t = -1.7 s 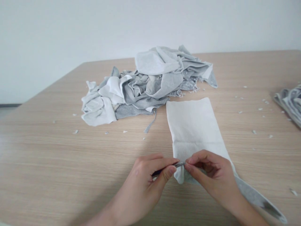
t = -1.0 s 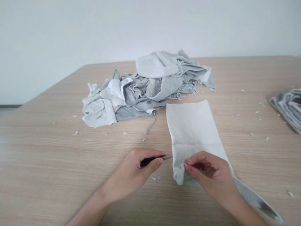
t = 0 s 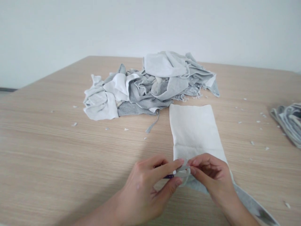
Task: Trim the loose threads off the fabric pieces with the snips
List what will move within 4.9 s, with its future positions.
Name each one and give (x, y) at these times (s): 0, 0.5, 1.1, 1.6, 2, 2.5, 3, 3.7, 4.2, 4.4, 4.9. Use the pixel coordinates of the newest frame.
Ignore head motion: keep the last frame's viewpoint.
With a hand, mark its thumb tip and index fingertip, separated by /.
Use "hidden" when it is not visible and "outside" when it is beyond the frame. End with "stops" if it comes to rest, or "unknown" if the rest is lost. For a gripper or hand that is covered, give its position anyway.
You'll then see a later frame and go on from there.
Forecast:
purple-handled thread snips: (173, 173) (179, 173) (181, 173) (179, 173) (175, 173) (169, 172) (173, 175) (173, 179) (180, 177) (183, 179) (179, 177)
left hand: (176, 178)/(185, 162) (178, 177)/(187, 163) (179, 178)/(189, 165) (180, 177)/(188, 166) (180, 176)/(189, 168) (174, 176)/(181, 165) (176, 179)/(183, 167) (175, 182)/(185, 172) (175, 182)/(186, 170) (177, 184)/(188, 171) (174, 181)/(186, 170)
right hand: (188, 170)/(192, 168) (188, 172)/(192, 169) (188, 172)/(193, 170) (188, 174)/(195, 170) (188, 174)/(194, 170) (187, 172)/(192, 173) (187, 176)/(191, 176) (186, 185)/(192, 175) (187, 181)/(192, 173) (186, 184)/(192, 173) (186, 180)/(189, 174)

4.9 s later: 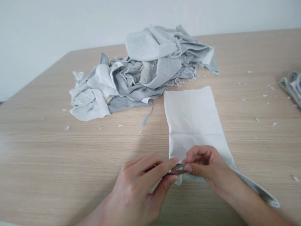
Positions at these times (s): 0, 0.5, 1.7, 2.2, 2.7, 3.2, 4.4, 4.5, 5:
purple-handled thread snips: (174, 169) (177, 172) (167, 171) (166, 174) (169, 175) (172, 173) stops
white and grey fabric piece: (196, 133) (197, 134) (197, 135) (196, 135) (193, 135) (191, 133) (188, 136) stops
left hand: (170, 174)/(181, 162) (171, 176)/(180, 164) (173, 172)/(181, 164) (168, 176)/(176, 161) (176, 178)/(184, 161) (178, 178)/(185, 161) stops
right hand: (183, 172)/(186, 164) (185, 170)/(188, 162) (185, 167)/(188, 161) (184, 172)/(188, 162) (185, 169)/(189, 161) (184, 168)/(189, 162) (184, 166)/(190, 160) stops

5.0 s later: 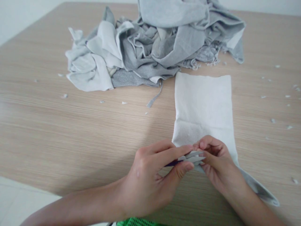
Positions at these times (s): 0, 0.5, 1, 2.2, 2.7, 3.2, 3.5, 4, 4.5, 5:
purple-handled thread snips: (184, 159) (186, 158) (179, 154) (186, 154) (182, 155) (187, 153) (188, 153) (188, 152) (184, 153) (187, 151)
left hand: (189, 164)/(196, 147) (187, 163)/(193, 149) (184, 157)/(191, 146) (184, 159)/(194, 148) (185, 159)/(192, 146) (184, 159)/(192, 147) (184, 159)/(192, 148) (184, 158)/(190, 147) (183, 157)/(189, 143) (184, 155)/(189, 145)
right hand: (198, 154)/(203, 148) (198, 153)/(203, 148) (198, 150)/(202, 146) (196, 150)/(202, 146) (197, 147)/(201, 144) stops

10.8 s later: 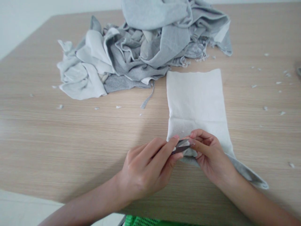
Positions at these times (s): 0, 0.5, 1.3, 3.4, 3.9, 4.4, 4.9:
purple-handled thread snips: (177, 148) (179, 146) (180, 146) (165, 137) (166, 140) (166, 140) (167, 142)
white and grey fabric piece: (199, 119) (199, 118) (199, 119) (199, 145) stops
left hand: (177, 153)/(178, 140) (175, 151)/(178, 141) (176, 151)/(179, 141) (176, 145)/(176, 145) (175, 144)/(176, 146) (175, 145)/(178, 148) (176, 147)/(178, 148)

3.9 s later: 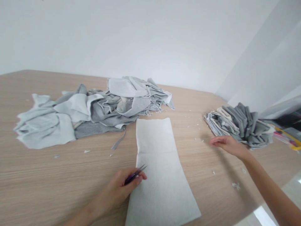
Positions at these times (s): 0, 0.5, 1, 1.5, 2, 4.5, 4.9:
purple-handled thread snips: (135, 175) (135, 175) (136, 177) (135, 176) (134, 179) (124, 169) (124, 169)
white and grey fabric piece: (159, 172) (159, 172) (159, 172) (159, 172) (159, 172) hidden (250, 136)
left hand: (142, 176)/(144, 180) (143, 177)/(145, 181) (143, 178)/(145, 182) (140, 178)/(144, 179) (140, 186)/(146, 180) (131, 167)/(136, 163) (131, 167)/(136, 164)
right hand: (212, 143)/(211, 145) (205, 140)/(205, 141) unknown

